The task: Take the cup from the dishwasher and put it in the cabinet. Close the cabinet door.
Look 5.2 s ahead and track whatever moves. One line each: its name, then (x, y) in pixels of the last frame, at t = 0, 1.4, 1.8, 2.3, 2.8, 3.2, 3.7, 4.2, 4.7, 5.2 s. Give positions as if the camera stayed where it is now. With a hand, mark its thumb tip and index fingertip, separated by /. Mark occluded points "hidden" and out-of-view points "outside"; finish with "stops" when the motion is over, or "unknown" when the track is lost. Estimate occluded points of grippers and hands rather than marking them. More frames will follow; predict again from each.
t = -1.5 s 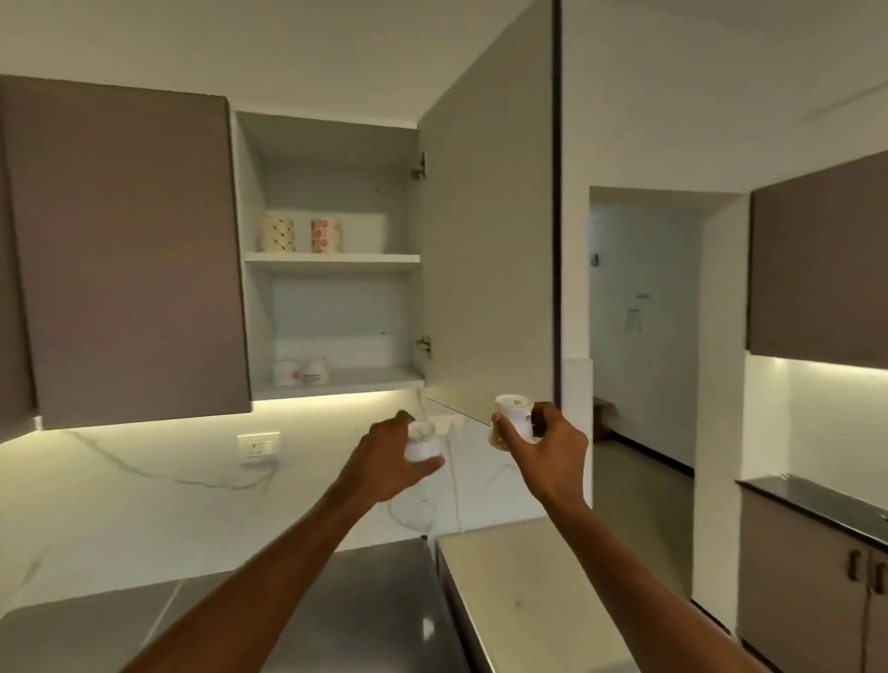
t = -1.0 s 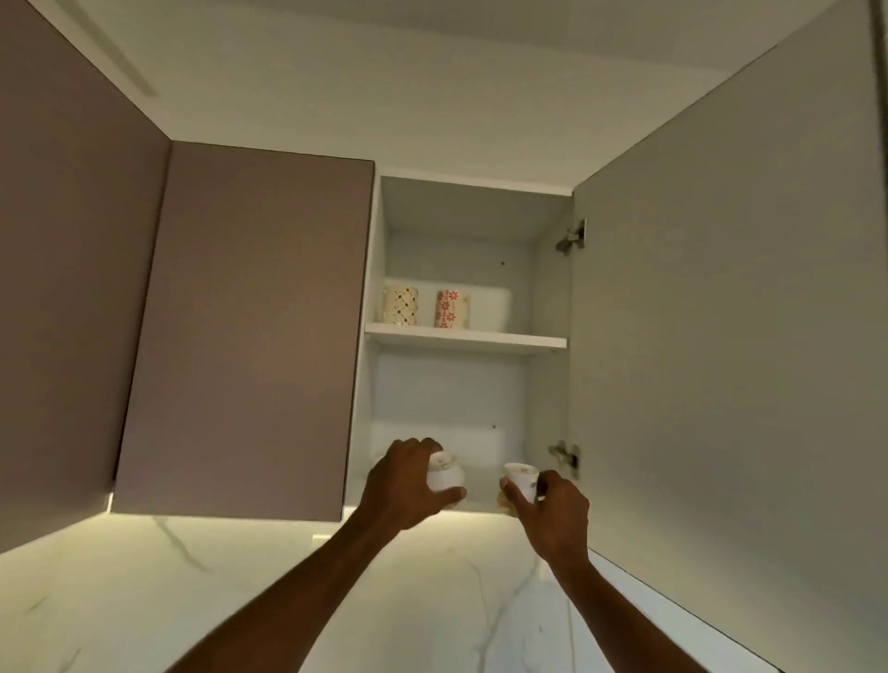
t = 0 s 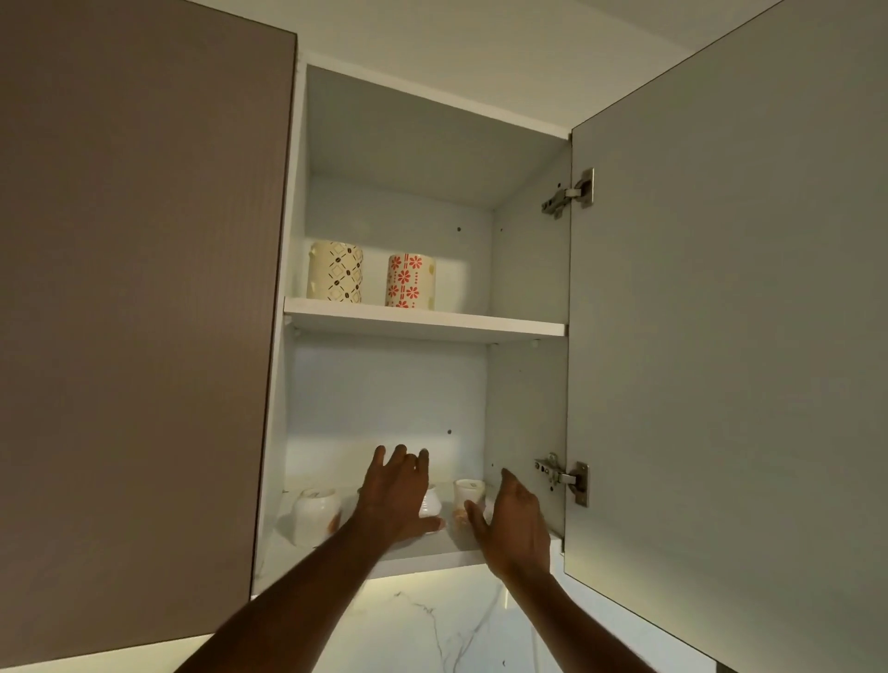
brown cabinet door with taped drawing: (733, 347) (693, 334) (533, 300) (443, 338) (457, 321) (444, 315) stops
narrow plain brown cabinet door: (139, 319) (139, 319) (139, 319) (139, 319) (139, 319) (139, 319) (85, 287) (2, 265) (296, 301) (502, 315)
left hand: (444, 512)/(421, 450) outside (747, 359)/(764, 254) (386, 363)/(390, 291) (366, 368)/(363, 308) (187, 435)/(159, 373) outside outside outside/(49, 625) (527, 518)/(445, 413)
right hand: (467, 501)/(502, 471) outside outside/(742, 472) (296, 554)/(320, 463) (301, 524)/(317, 452) (232, 535)/(256, 451) (16, 587)/outside (33, 651)/outside (320, 508)/(259, 453) (613, 370)/(636, 328)

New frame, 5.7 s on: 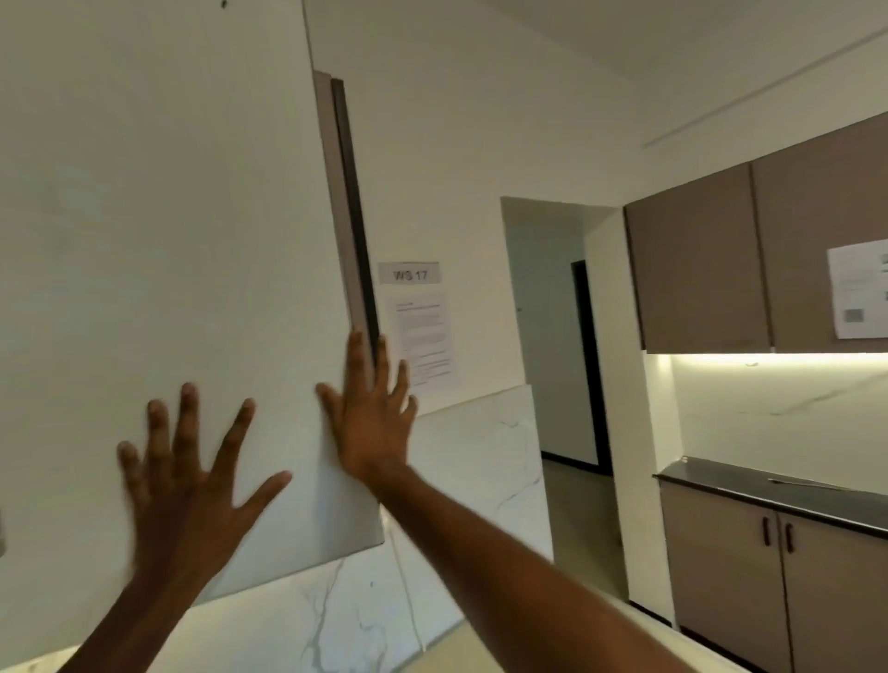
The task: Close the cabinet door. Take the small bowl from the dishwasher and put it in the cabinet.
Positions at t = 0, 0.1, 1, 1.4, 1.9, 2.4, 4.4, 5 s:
narrow plain brown cabinet door: (166, 291) (146, 311) hidden hidden hidden hidden (166, 324) (166, 324)
left hand: (283, 481)/(238, 410) (280, 481)/(237, 410) outside outside outside outside unknown
right hand: (320, 383)/(361, 329) (318, 386)/(358, 333) outside outside outside outside outside outside

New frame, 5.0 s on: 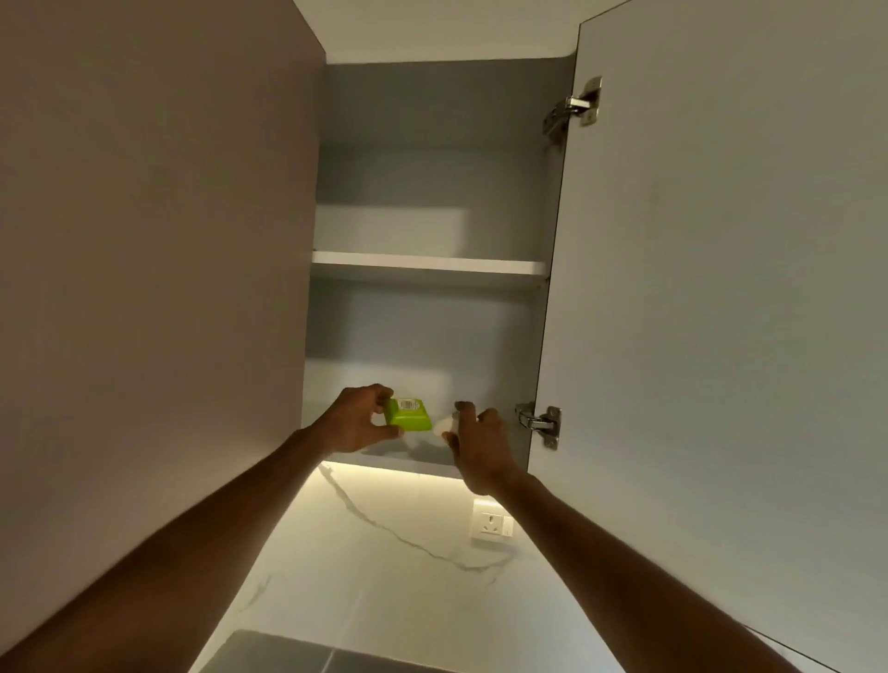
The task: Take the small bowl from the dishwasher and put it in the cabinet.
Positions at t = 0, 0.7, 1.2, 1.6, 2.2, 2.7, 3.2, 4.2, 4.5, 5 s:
small square green bowl: (408, 413) (432, 442) stops
small square white bowl: (445, 425) (465, 446) (476, 449) stops
left hand: (402, 439)/(392, 399) (419, 453)/(418, 437) (445, 541)/(447, 493) outside unknown
right hand: (448, 434)/(459, 405) (487, 474)/(477, 437) (488, 549)/(497, 498) outside unknown

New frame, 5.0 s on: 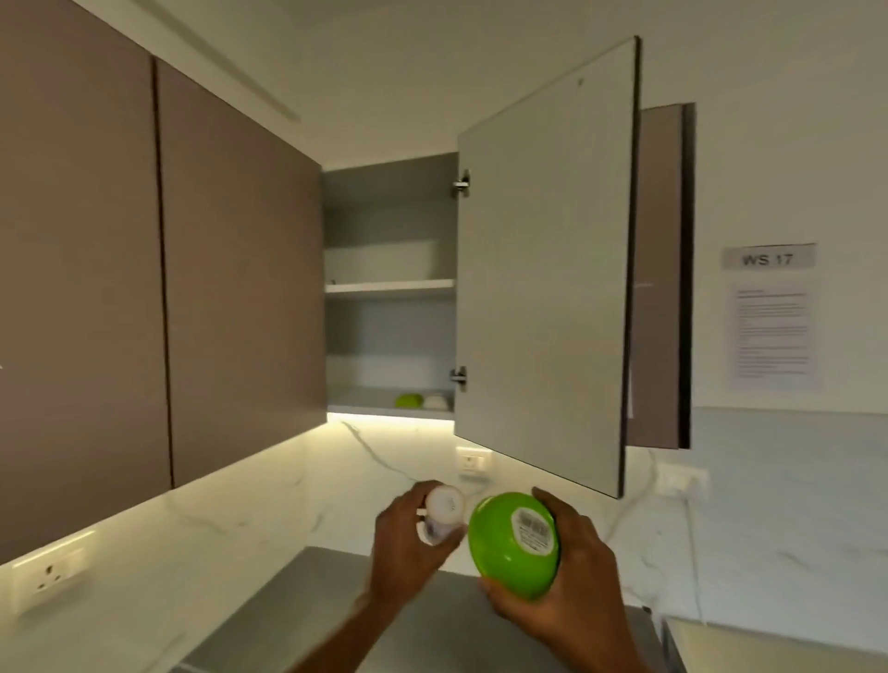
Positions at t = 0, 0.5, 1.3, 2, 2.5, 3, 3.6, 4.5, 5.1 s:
white cup with blue flowers: (443, 511) (360, 388) (369, 387) stops
round green bowl: (515, 544) (414, 375) (414, 261) (432, 274) stops
left hand: (469, 537)/(449, 497) (378, 394)/(364, 382) (382, 389)/(368, 387) (368, 374)/(350, 366) (432, 356)/(401, 302) (763, 621)/(726, 515) outside outside outside
right hand: (483, 597)/(524, 499) (392, 390)/(422, 357) (402, 271)/(431, 255) (398, 275)/(417, 257) (429, 334)/(461, 289) outside outside outside outside

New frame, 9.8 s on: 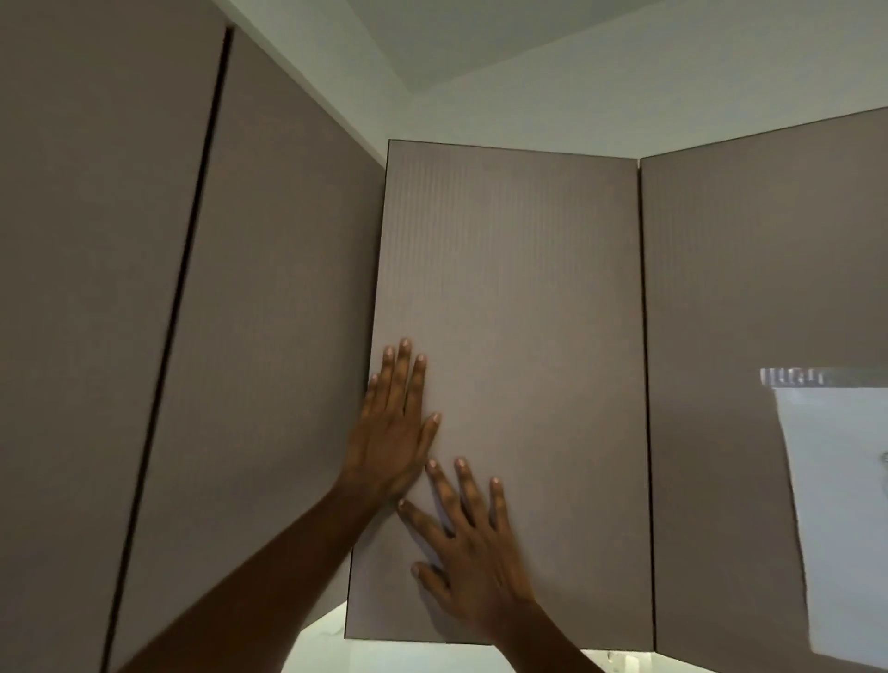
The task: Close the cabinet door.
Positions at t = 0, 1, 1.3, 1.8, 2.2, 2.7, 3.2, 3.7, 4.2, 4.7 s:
narrow plain brown cabinet door: (506, 382) (535, 405) stops
wide plain brown cabinet door: (83, 319) (83, 319) (83, 319) (83, 319) (83, 319) outside hidden (177, 368) (460, 349) (460, 515)
left hand: (433, 412)/(415, 357) (381, 499)/(386, 443) (49, 587)/(110, 448) unknown
right hand: (411, 570)/(408, 501) (445, 545)/(464, 494) (284, 606)/(306, 529) unknown

